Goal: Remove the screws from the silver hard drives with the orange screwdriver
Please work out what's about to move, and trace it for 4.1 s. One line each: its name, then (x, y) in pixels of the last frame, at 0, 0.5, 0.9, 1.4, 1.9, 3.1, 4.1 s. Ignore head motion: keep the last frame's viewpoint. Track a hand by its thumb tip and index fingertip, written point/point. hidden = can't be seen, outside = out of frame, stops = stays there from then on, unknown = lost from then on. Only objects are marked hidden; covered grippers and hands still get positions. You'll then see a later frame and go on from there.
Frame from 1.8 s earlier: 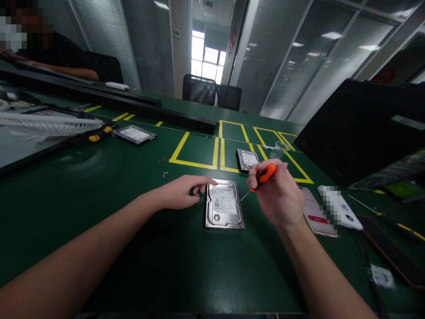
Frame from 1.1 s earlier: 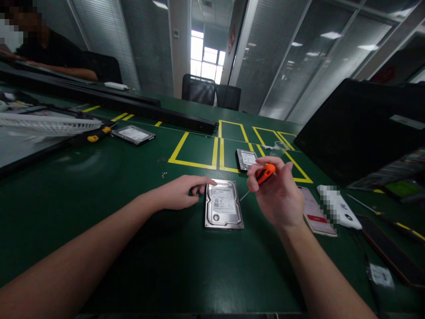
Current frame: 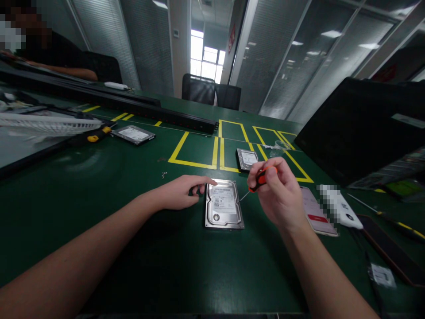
orange and black screwdriver: (260, 180) (260, 179) (278, 173) (264, 176) (266, 176) (262, 176) (272, 176)
left hand: (196, 198)/(217, 186) (196, 198)/(217, 183) (179, 171)/(184, 163) (160, 171)/(161, 171) (166, 171)/(164, 173) (206, 227)/(208, 228) (204, 225)/(207, 218)
right hand: (270, 167)/(267, 170) (266, 169)/(264, 173) (290, 162)/(282, 166) (253, 175)/(262, 173) (253, 175)/(263, 173) (248, 177)/(261, 174) (261, 175)/(269, 174)

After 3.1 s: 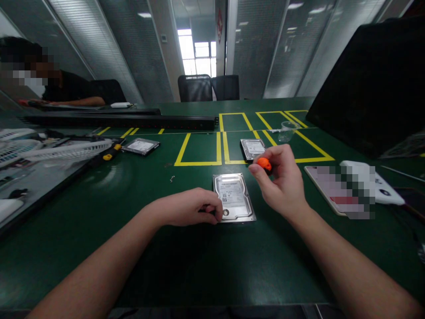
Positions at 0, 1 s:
orange and black screwdriver: (263, 164) (272, 162)
left hand: (216, 223)/(219, 224) (213, 222)/(216, 215)
right hand: (248, 167)/(262, 162) (259, 163)/(269, 160)

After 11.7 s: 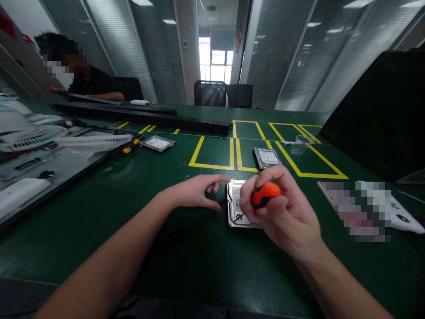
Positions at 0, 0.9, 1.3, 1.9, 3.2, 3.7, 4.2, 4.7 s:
orange and black screwdriver: (261, 197) (287, 182) (274, 208) (270, 211) (289, 246) stops
left hand: (220, 206)/(227, 185) (188, 175)/(187, 177) (251, 195)/(247, 196) (249, 195)/(248, 197) (225, 178)/(225, 181) stops
right hand: (272, 197)/(264, 189) (277, 186)/(281, 180) (259, 202)/(255, 195) (261, 205)/(251, 199) (283, 236)/(268, 227) (277, 235)/(267, 227) stops

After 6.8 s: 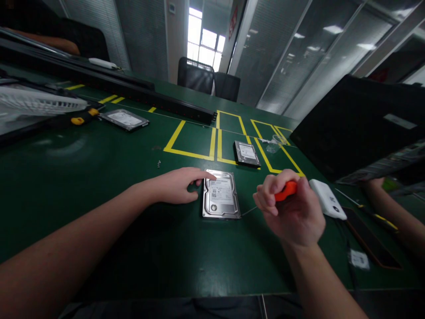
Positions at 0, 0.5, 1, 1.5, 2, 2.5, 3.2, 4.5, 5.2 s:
orange and black screwdriver: (280, 193) (274, 193) (274, 193) (273, 193) (272, 193) (270, 196) (276, 193) stops
right hand: (300, 177)/(279, 194) (296, 182)/(275, 181) (306, 174)/(272, 186) (299, 176)/(273, 189) (294, 181)/(275, 187) (289, 187)/(275, 188) (312, 176)/(272, 186) (286, 190)/(279, 185) (299, 178)/(275, 189)

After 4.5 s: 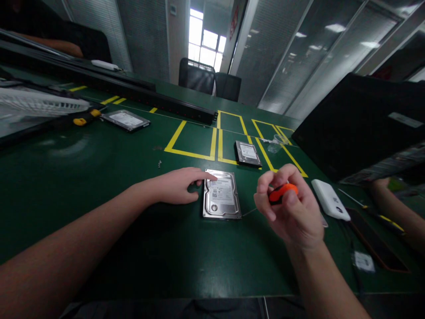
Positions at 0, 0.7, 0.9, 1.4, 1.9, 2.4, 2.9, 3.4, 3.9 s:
right hand: (288, 190)/(280, 185) (301, 177)/(276, 189) (301, 186)/(278, 183) (311, 181)/(273, 184) (309, 173)/(275, 186) (307, 173)/(272, 191) (300, 176)/(276, 194) stops

